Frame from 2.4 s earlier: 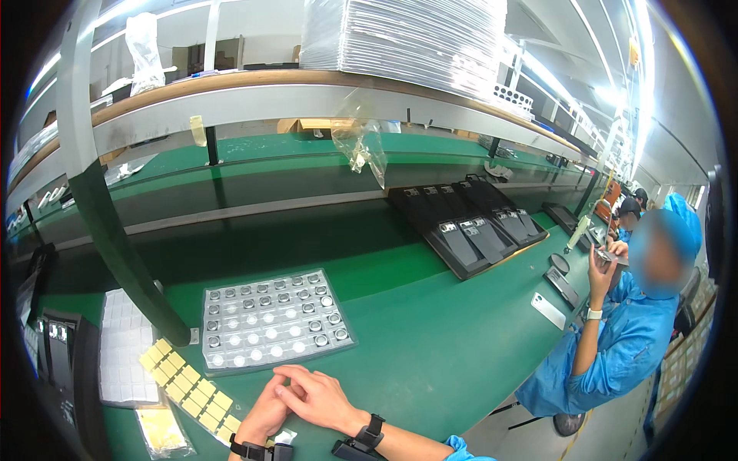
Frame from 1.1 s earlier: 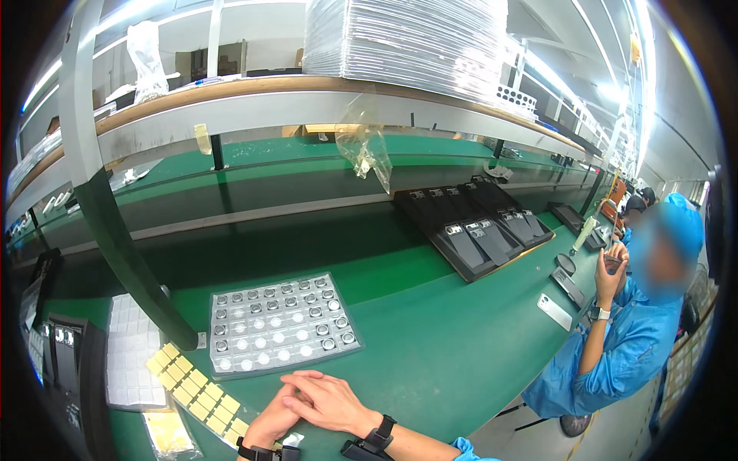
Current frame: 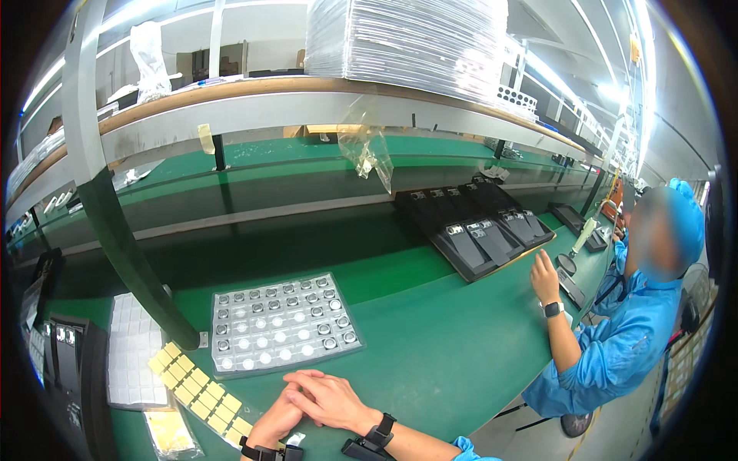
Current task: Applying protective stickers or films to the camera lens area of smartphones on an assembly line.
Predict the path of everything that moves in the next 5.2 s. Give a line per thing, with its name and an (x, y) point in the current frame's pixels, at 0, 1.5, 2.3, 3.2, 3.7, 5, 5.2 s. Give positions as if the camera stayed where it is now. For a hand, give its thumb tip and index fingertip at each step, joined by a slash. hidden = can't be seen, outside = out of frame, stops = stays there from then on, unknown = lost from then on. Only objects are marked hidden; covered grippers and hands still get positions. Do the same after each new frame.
left hand: (317, 391)/(320, 375) (319, 396)/(312, 367) (343, 382)/(347, 374) (347, 379)/(347, 368) stops
right hand: (294, 392)/(290, 378) (307, 378)/(303, 366) (344, 341)/(334, 335) (350, 338)/(339, 341) (344, 340)/(339, 348) (333, 337)/(328, 353) (342, 337)/(336, 351)

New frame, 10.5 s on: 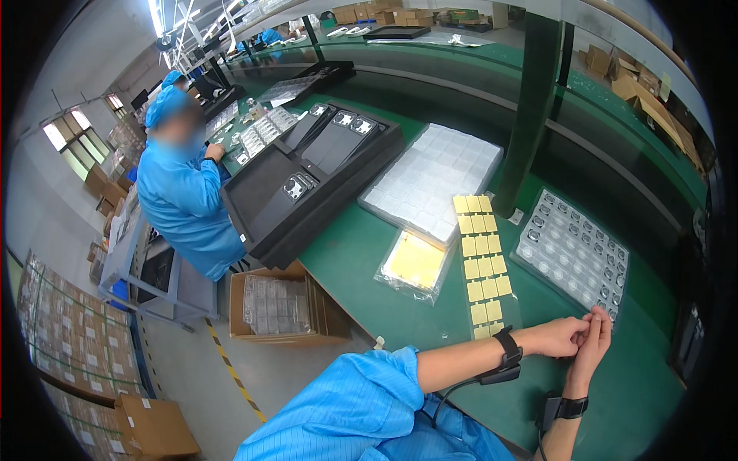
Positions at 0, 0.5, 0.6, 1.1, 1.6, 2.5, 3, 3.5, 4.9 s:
right hand: (598, 315)/(594, 309) (612, 319)/(609, 309) (610, 321)/(607, 311) (606, 319)/(601, 312) (606, 319)/(599, 312) (606, 318)/(598, 313) (607, 317)/(599, 313) (612, 321)/(603, 316) (602, 320)/(594, 319)

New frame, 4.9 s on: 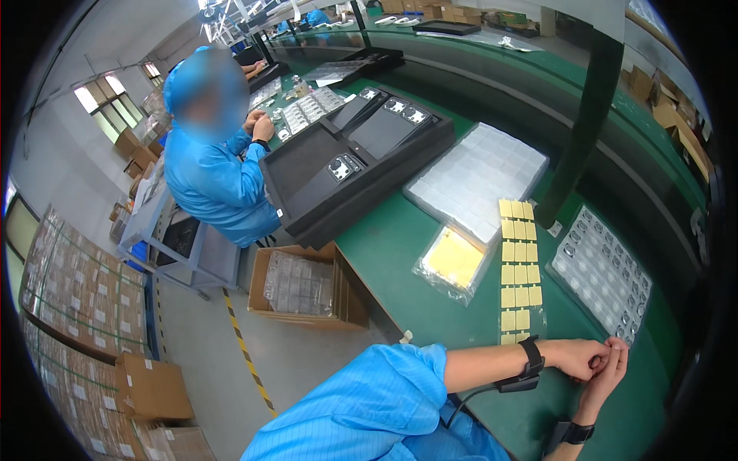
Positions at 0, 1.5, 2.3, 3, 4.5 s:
right hand: (617, 346)/(610, 344) (604, 344)/(595, 348) (607, 343)/(596, 349) (602, 347)/(593, 353) (601, 346)/(594, 348)

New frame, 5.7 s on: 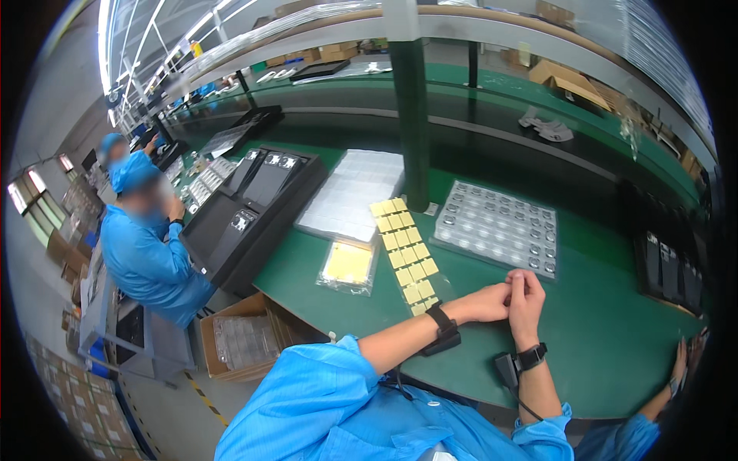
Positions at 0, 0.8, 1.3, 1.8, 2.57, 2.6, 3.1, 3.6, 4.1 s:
left hand: (514, 312)/(519, 303) (335, 365)/(336, 376) (391, 401)/(390, 398) (427, 408)/(434, 400) (385, 406)/(391, 411) (382, 407)/(388, 412) (424, 338)/(436, 341) (544, 329)/(557, 313) (532, 311)/(537, 318)
right hand: (518, 273)/(510, 276) (482, 293)/(477, 298) (480, 297)/(475, 304) (487, 306)/(482, 313) (510, 297)/(503, 306) (509, 297)/(502, 305) (501, 293)/(494, 299) (579, 280)/(564, 278) (568, 280)/(544, 285)

